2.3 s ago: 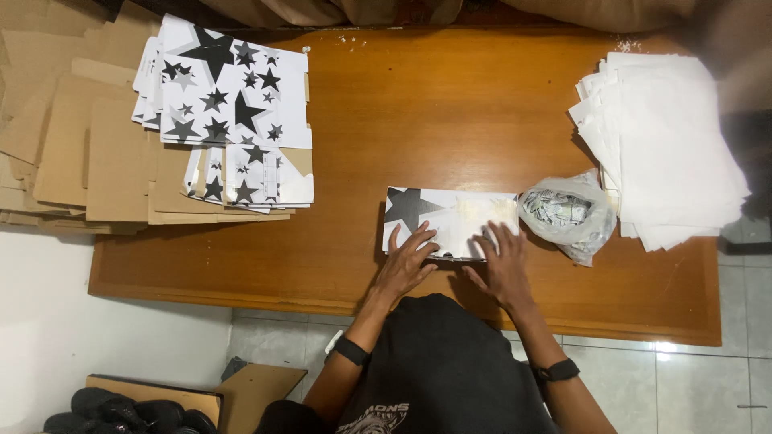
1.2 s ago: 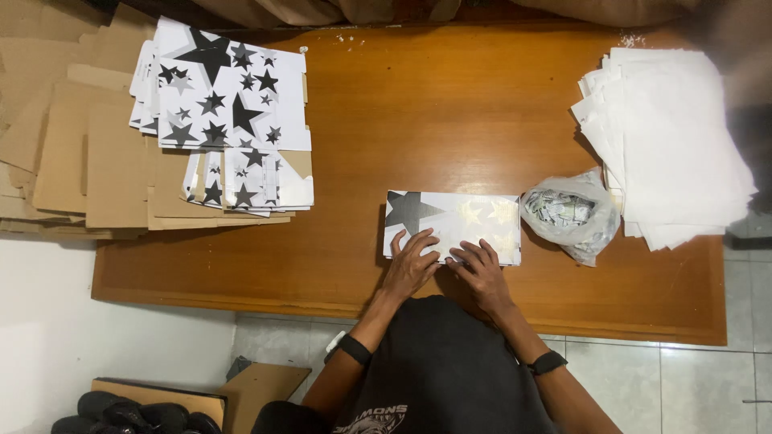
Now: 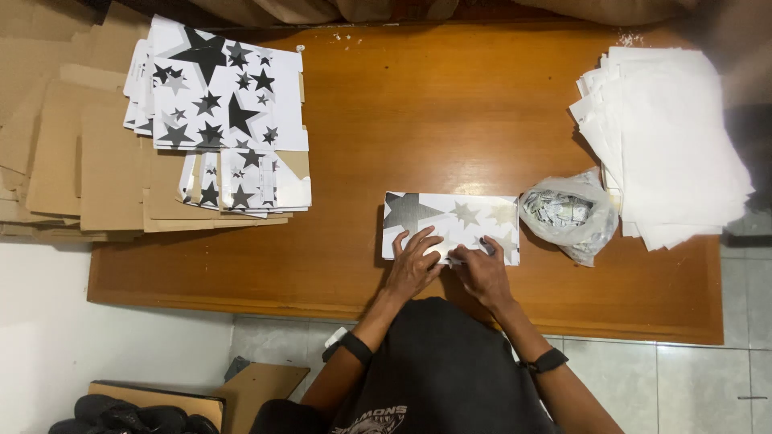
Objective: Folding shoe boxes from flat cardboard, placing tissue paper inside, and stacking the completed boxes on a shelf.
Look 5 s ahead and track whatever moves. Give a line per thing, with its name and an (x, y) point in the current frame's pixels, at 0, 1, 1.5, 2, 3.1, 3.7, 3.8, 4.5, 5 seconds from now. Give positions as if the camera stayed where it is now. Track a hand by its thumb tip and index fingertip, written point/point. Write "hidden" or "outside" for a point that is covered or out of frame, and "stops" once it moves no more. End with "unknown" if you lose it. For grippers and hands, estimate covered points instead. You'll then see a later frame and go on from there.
white shoe box with black stars: (451, 228) (449, 228) (452, 220) (470, 186) outside outside outside hidden hidden
left hand: (442, 266)/(436, 263) (446, 267)/(446, 245) (463, 269)/(459, 262) (521, 221)/(493, 226) outside outside outside unknown
right hand: (454, 265)/(456, 251) (455, 263)/(464, 230) (504, 228)/(510, 203) (528, 180)/(529, 149) outside outside outside unknown

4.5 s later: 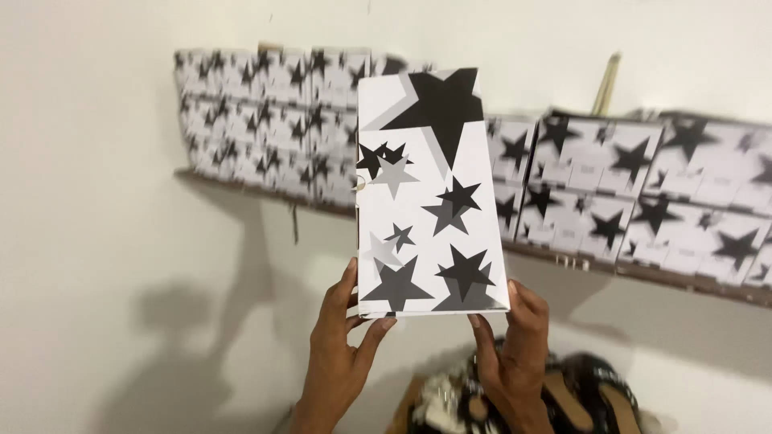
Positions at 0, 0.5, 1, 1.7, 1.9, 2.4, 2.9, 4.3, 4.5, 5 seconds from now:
white shoe box with black stars: (428, 197) (418, 105) (404, 64) (405, 53) (404, 67) hidden hidden hidden hidden hidden
left hand: (389, 320)/(354, 263) (378, 189)/(350, 124) (372, 107)/(352, 57) (378, 87)/(376, 67) (383, 116)/(372, 93) (370, 334)/(374, 324) outside outside outside outside
right hand: (477, 318)/(506, 289) (460, 180)/(496, 132) (439, 94)/(469, 46) (429, 85)/(446, 71) (422, 127)/(432, 96) (416, 341)/(436, 317) outside unknown

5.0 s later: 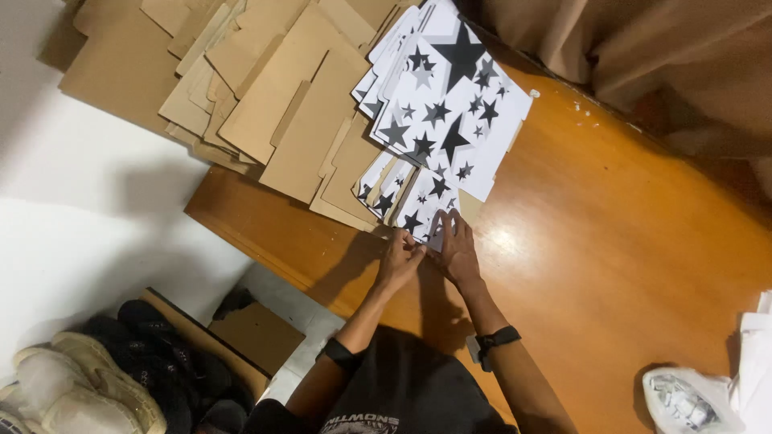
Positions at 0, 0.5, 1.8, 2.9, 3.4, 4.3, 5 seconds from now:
white shoe box with black stars: (450, 130) (462, 141) (505, 394) (518, 388) (531, 398) (549, 394) (548, 389)
left hand: (423, 247)/(410, 241) (442, 269)/(439, 250) outside outside/(533, 402) outside outside outside
right hand: (427, 251)/(443, 210) (481, 259)/(488, 239) outside outside/(616, 421) outside/(615, 423) outside/(623, 412) (582, 427)/(613, 402)

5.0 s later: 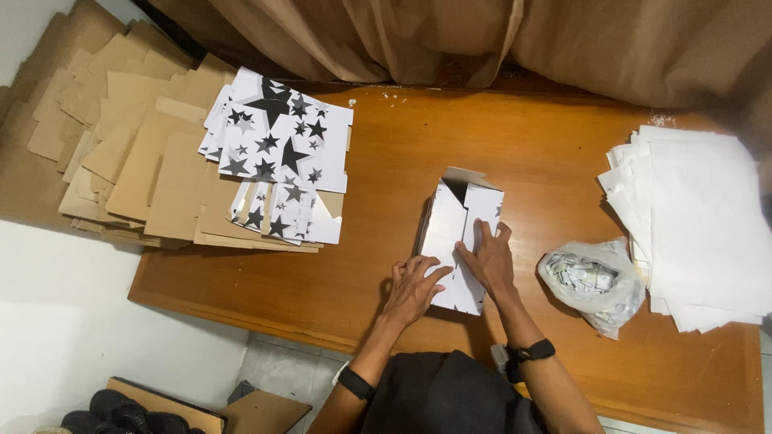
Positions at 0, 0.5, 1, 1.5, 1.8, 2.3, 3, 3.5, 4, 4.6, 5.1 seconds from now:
white shoe box with black stars: (461, 244) (453, 245) (449, 266) (460, 269) (459, 269) (460, 270) (457, 266) (449, 256) (437, 220) (432, 238) (438, 241)
left hand: (442, 288)/(451, 271) (439, 285)/(436, 258) (411, 249)/(376, 228) (422, 250)/(428, 229) (411, 264)/(433, 242) (422, 264)/(437, 244) (436, 273)/(415, 257) (442, 259)/(413, 226) (455, 274)/(461, 236) (425, 276)/(409, 245) (403, 265)/(377, 242)
right hand: (457, 244)/(480, 221) (442, 255)/(468, 225) (459, 271)/(451, 239) (447, 263)/(452, 237) (450, 257)/(451, 234) (446, 262)/(446, 237) (461, 245)/(472, 220) (464, 253)/(490, 220) (474, 257)/(475, 231) (501, 259)/(508, 258) (484, 241)/(523, 210)

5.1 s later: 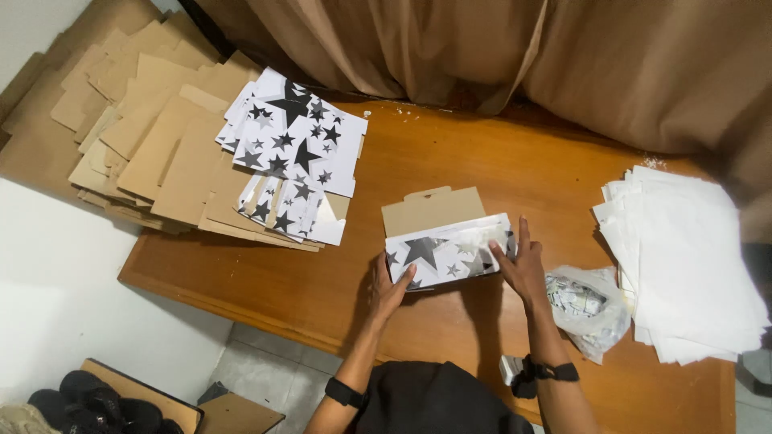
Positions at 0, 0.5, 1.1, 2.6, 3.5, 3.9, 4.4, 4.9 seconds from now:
white shoe box with black stars: (446, 246) (449, 249) (451, 277) (423, 251) stops
white tissue paper sheet: (696, 259) (696, 259) (696, 259) (696, 259) (696, 259) (633, 203) (639, 241) (652, 282)
left hand: (414, 267)/(387, 246) (413, 281)/(385, 243) (403, 308)/(390, 282) (456, 290)/(454, 272) (570, 283)/(563, 267) (566, 290)/(575, 267) (561, 299)/(565, 294) (558, 334)/(579, 316)
right hand: (491, 246)/(525, 219) (493, 279)/(519, 256) (482, 323)/(509, 294) (501, 312)/(527, 300) (576, 283)/(585, 260) (578, 288)/(584, 262) (574, 304)/(574, 295) (575, 322)/(582, 318)

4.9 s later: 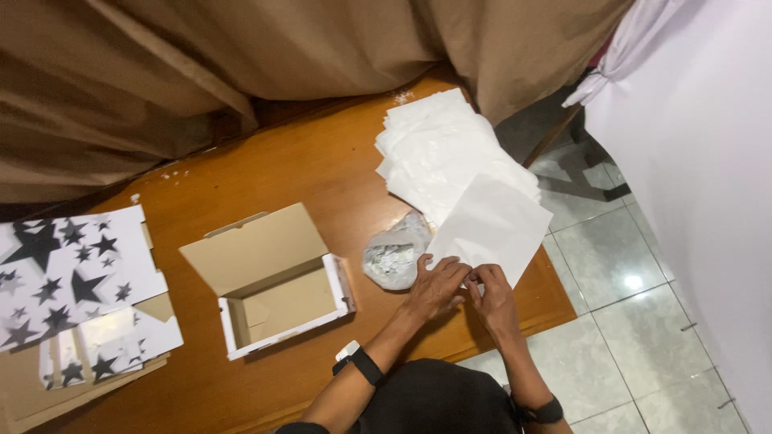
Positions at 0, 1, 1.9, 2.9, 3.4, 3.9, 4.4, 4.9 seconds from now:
white tissue paper sheet: (491, 231) (427, 320) (324, 344) (333, 287) (329, 288) (340, 292) stops
left hand: (459, 298)/(468, 273) (355, 345)/(365, 340) (242, 355)/(246, 353) (270, 300)/(264, 305) (315, 310)/(309, 287) (331, 310)/(318, 275) (314, 311)/(324, 277) (320, 303)/(325, 282)
right hand: (466, 282)/(471, 274) (432, 347)/(412, 332) (388, 302)/(390, 303) (380, 246)/(391, 238) (346, 296)/(328, 275) (356, 305)/(353, 266) (376, 310)/(360, 273) (355, 296)/(349, 281)

